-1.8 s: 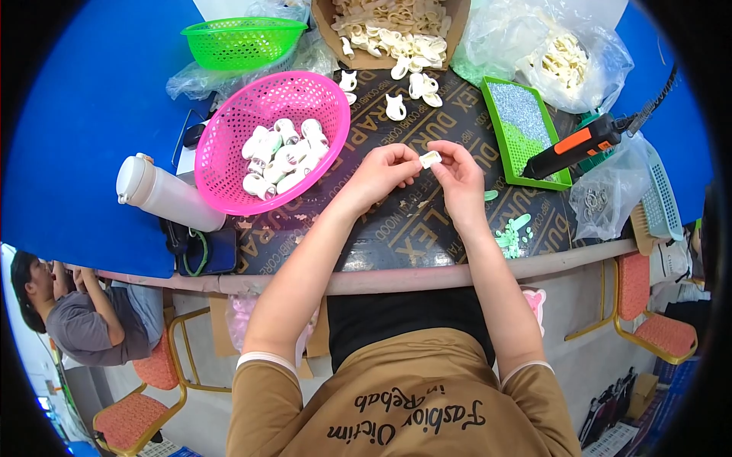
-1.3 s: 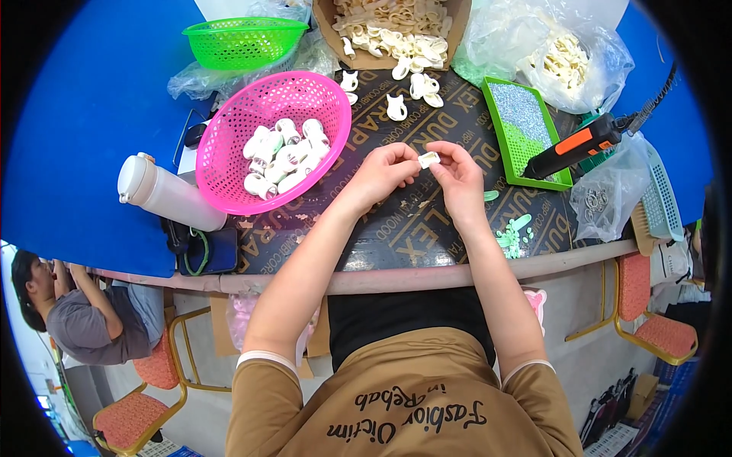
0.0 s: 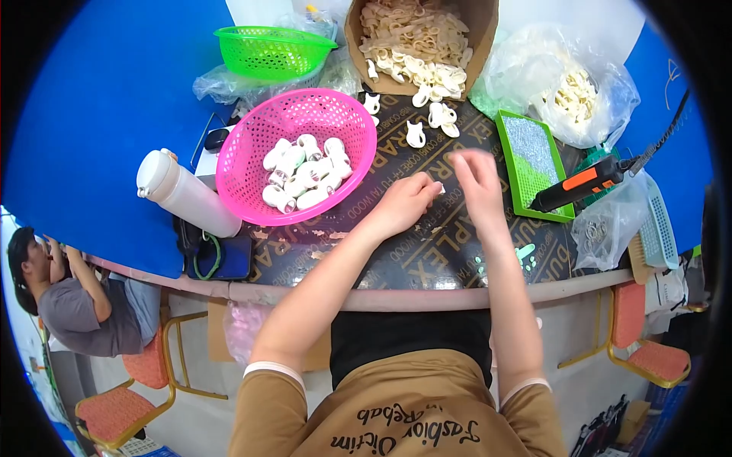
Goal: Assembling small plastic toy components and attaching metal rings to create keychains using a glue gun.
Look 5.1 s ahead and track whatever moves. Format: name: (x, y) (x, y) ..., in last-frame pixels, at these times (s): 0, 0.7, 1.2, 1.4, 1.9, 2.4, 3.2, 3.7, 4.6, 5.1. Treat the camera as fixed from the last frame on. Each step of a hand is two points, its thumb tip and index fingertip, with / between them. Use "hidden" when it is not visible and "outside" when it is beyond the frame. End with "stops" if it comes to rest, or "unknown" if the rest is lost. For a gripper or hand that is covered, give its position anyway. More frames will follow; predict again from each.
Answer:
small white plastic piece: (440, 190) (444, 198) (446, 203) (447, 205) (442, 207) (436, 209) (424, 221) stops
clear plastic bag: hidden (342, 71) (342, 71) (342, 71) (341, 60) (381, 103) (435, 153) (302, 27) stops
left hand: (438, 186)/(431, 198) (441, 201)/(435, 200) (444, 208)/(432, 210) (448, 204)/(433, 208) (445, 212)/(438, 209) (443, 214)/(429, 211) (422, 163)/(427, 164) (450, 179)/(451, 179) (435, 200)/(438, 194) (429, 191)/(430, 189)
right hand: (457, 159)/(454, 159) (322, 117)/(309, 103) (353, 124)/(343, 113) (395, 128)/(387, 123) (337, 89)/(328, 73) (417, 124)/(413, 119) (480, 184)/(477, 152) outside (326, 89)/(330, 80) (380, 138)/(384, 138)

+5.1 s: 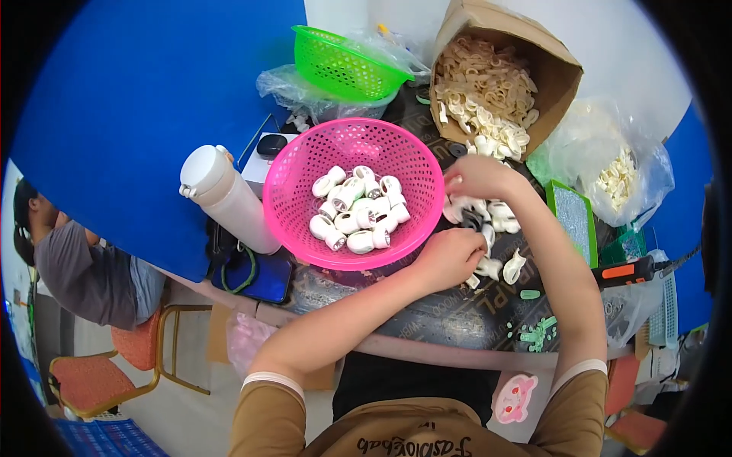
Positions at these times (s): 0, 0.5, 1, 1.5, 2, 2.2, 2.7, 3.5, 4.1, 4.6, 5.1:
mint green plastic piece: (423, 99) (423, 99) (423, 99) (456, 125) (507, 174) (544, 256) (546, 320) hidden hidden hidden hidden
white plastic toy shell: hidden hidden hidden hidden hidden hidden hidden hidden (510, 224) (535, 260) (530, 264)
left hand: (480, 252)/(481, 250) (483, 263)/(483, 260) (483, 268)/(483, 264) (482, 262)/(491, 244) (466, 241)/(472, 234) (465, 239)/(471, 233) (466, 242)/(472, 230) (474, 262)/(467, 256) (479, 212)/(483, 208) (510, 249)/(529, 229) (515, 258)/(507, 246)
right hand: (442, 186)/(444, 185) (371, 154)/(360, 140) (410, 131)/(408, 130) (401, 122)/(402, 118) (523, 182)/(508, 158) (567, 268)/(559, 236) (548, 325)/(547, 311) (502, 202)/(499, 187) (515, 230)/(519, 223) (523, 259)/(517, 233) (521, 267)/(511, 242)

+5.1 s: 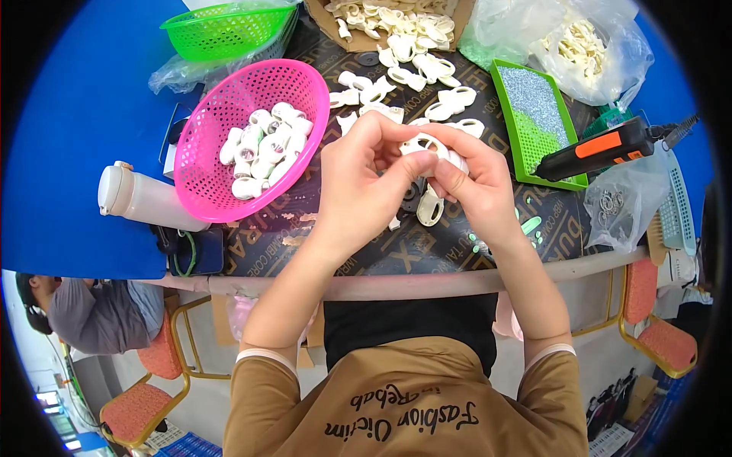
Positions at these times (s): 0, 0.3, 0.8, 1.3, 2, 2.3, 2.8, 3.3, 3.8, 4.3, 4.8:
black square plastic part: (412, 194) (412, 194) (412, 194) (412, 194) (412, 194) (402, 192) (343, 62) hidden hidden hidden hidden
cardboard box of plastic parts: (390, 11) (390, 11) (390, 11) (390, 11) (390, 11) (390, 11) (390, 11) (390, 11) (390, 11) (390, 11) outside
white plastic toy shell: (432, 152) (432, 158) (442, 145) (452, 100) (460, 101) (460, 101) (460, 101) (460, 101) (460, 101) (460, 101) hidden
white plastic toy shell: hidden hidden (382, 136) (393, 167) (352, 267) (322, 338) outside (269, 453) (261, 445) (334, 274) (381, 170)
left hand: (425, 151)/(411, 140) (383, 125)/(402, 111) (387, 125)/(395, 102) (391, 164)/(387, 154) (262, 224)/(305, 238) outside outside outside outside (378, 377)/(375, 367) (377, 164)/(392, 146)
right hand: (435, 161)/(415, 134) (438, 159)/(417, 134) (434, 159)/(443, 133) (475, 109)/(457, 86) (450, 132)/(451, 112) (408, 202)/(403, 176) (327, 80)/(343, 45) (329, 23)/(334, 13) (368, 95)/(354, 89) (369, 64)/(370, 65) outside

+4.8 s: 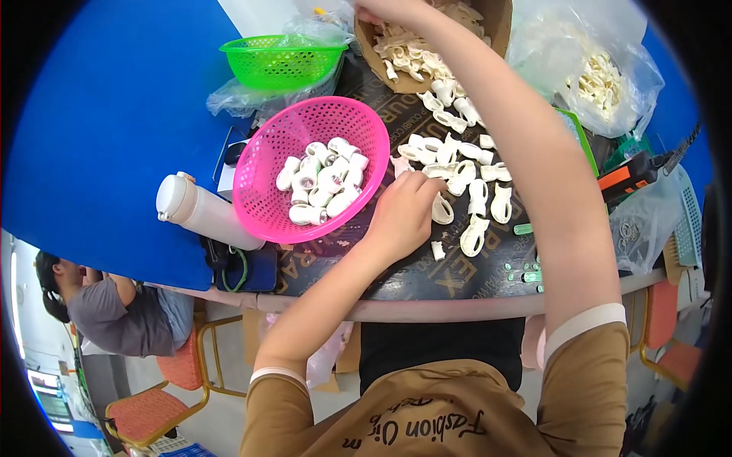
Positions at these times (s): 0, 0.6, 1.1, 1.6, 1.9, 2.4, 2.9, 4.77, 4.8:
cardboard box of plastic parts: (432, 32) (461, 79) stops
white plastic toy shell: hidden hidden hidden (441, 203) (434, 178) (436, 188) (446, 218) (482, 236) (482, 237)
white plastic toy shell: hidden hidden hidden (512, 161) (506, 155) (504, 161) (471, 215) (483, 242) (483, 242)
left hand: (438, 200)/(452, 185) (447, 189)/(439, 159) (443, 194)/(431, 164) (435, 199)/(432, 187) (437, 190)/(452, 183) (429, 188)/(453, 199) (442, 207)/(453, 238) (473, 250)/(471, 234) (474, 251)/(471, 235)
right hand: (366, 1)/outside (456, 128)/(451, 119) (521, 182)/(514, 161) (517, 167)/(510, 152) (529, 160)/(514, 146) (513, 162)/(503, 152) (463, 217)/(452, 201) (522, 231)/(492, 240) (517, 234)/(491, 240)

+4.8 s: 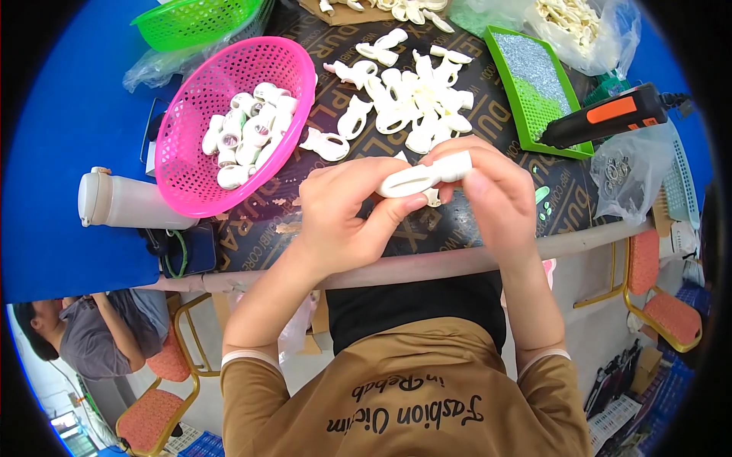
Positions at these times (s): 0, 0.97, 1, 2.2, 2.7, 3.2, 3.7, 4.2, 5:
white plastic toy shell: (426, 175) (421, 162) (422, 161) (403, 169) (431, 181) (426, 183) (395, 160) (355, 135) hidden
white plastic toy shell: (428, 182) (425, 168) (425, 166) (406, 175) (434, 188) (429, 190) hidden hidden hidden
left hand: (419, 194)/(412, 174) (413, 183)/(413, 171) (410, 177)/(412, 169) (415, 176)/(402, 185) (430, 200)/(413, 183) (430, 205)/(414, 192) (388, 174)/(398, 153) (366, 127)/(375, 122) (363, 147)/(347, 120)
right hand: (473, 167)/(439, 177) (459, 109)/(425, 151) (460, 110)/(424, 149) (432, 156)/(431, 168) (454, 139)/(429, 169) (441, 159)/(432, 160) (445, 93)/(442, 79) (476, 96)/(439, 99) (401, 127)/(392, 111)

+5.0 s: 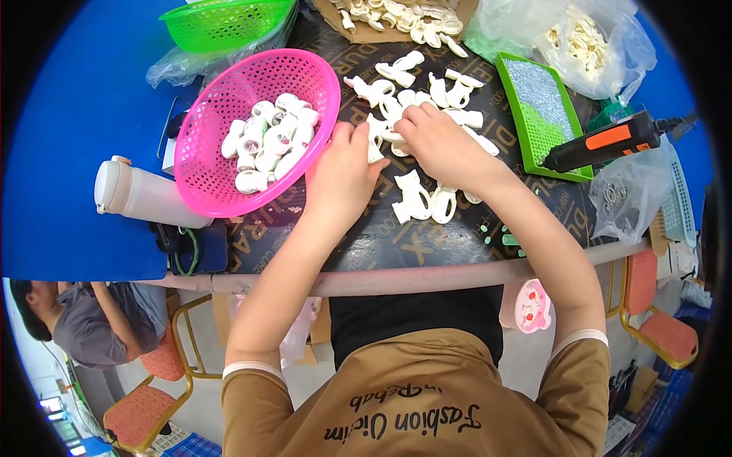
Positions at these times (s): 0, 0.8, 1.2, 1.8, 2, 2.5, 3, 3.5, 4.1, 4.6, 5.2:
white plastic toy shell: hidden (360, 175) (379, 153) (381, 161) (383, 171) (405, 226) (396, 204) (394, 210) (399, 210) (405, 169) (396, 181)
white plastic toy shell: hidden (433, 169) (429, 163) (449, 181) (451, 192) (471, 234) (460, 214) (463, 219) (455, 222) (445, 183) (432, 185)
white plastic toy shell: hidden (495, 163) (489, 184) (470, 154) hidden hidden hidden hidden hidden hidden hidden
left hand: (377, 163)/(365, 137) (407, 169)/(421, 152) (409, 157)/(414, 152) (429, 165)/(437, 160) (432, 180)/(435, 175) (442, 223)/(449, 214) (451, 218)/(449, 206) (446, 240)/(450, 215) (447, 240)/(444, 222) (442, 192)/(439, 176) (434, 197)/(427, 185)
right hand: (414, 146)/(407, 131) (520, 149)/(475, 131) (512, 172)/(492, 136) (472, 165)/(480, 128) (498, 177)/(474, 156) (507, 170)/(480, 183) (489, 204)/(477, 192) (483, 211)/(474, 196) (479, 211)/(469, 199) (469, 163)/(450, 160) (450, 176)/(433, 173)

